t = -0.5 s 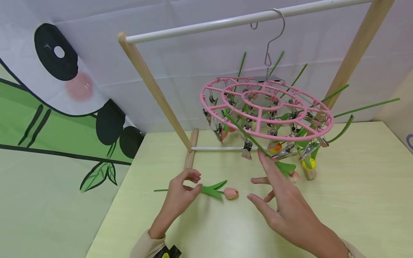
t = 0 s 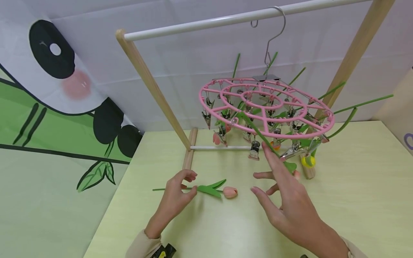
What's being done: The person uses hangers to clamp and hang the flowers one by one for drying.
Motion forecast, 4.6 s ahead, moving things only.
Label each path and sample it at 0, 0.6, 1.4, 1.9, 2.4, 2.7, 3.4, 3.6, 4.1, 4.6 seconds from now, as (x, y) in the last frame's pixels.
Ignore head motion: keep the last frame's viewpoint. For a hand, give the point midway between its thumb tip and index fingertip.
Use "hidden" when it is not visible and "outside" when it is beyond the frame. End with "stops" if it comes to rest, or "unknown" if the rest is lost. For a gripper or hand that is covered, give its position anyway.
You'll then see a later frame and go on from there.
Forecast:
white artificial tulip: (277, 155) (293, 153) (320, 173) stops
left hand: (191, 181) (182, 184) (173, 187) (171, 189) (171, 189) (170, 189) (170, 186) (169, 186) (171, 182) (171, 179)
right hand: (252, 168) (265, 162) (244, 150) (240, 147) (239, 147) (242, 149) (247, 151) stops

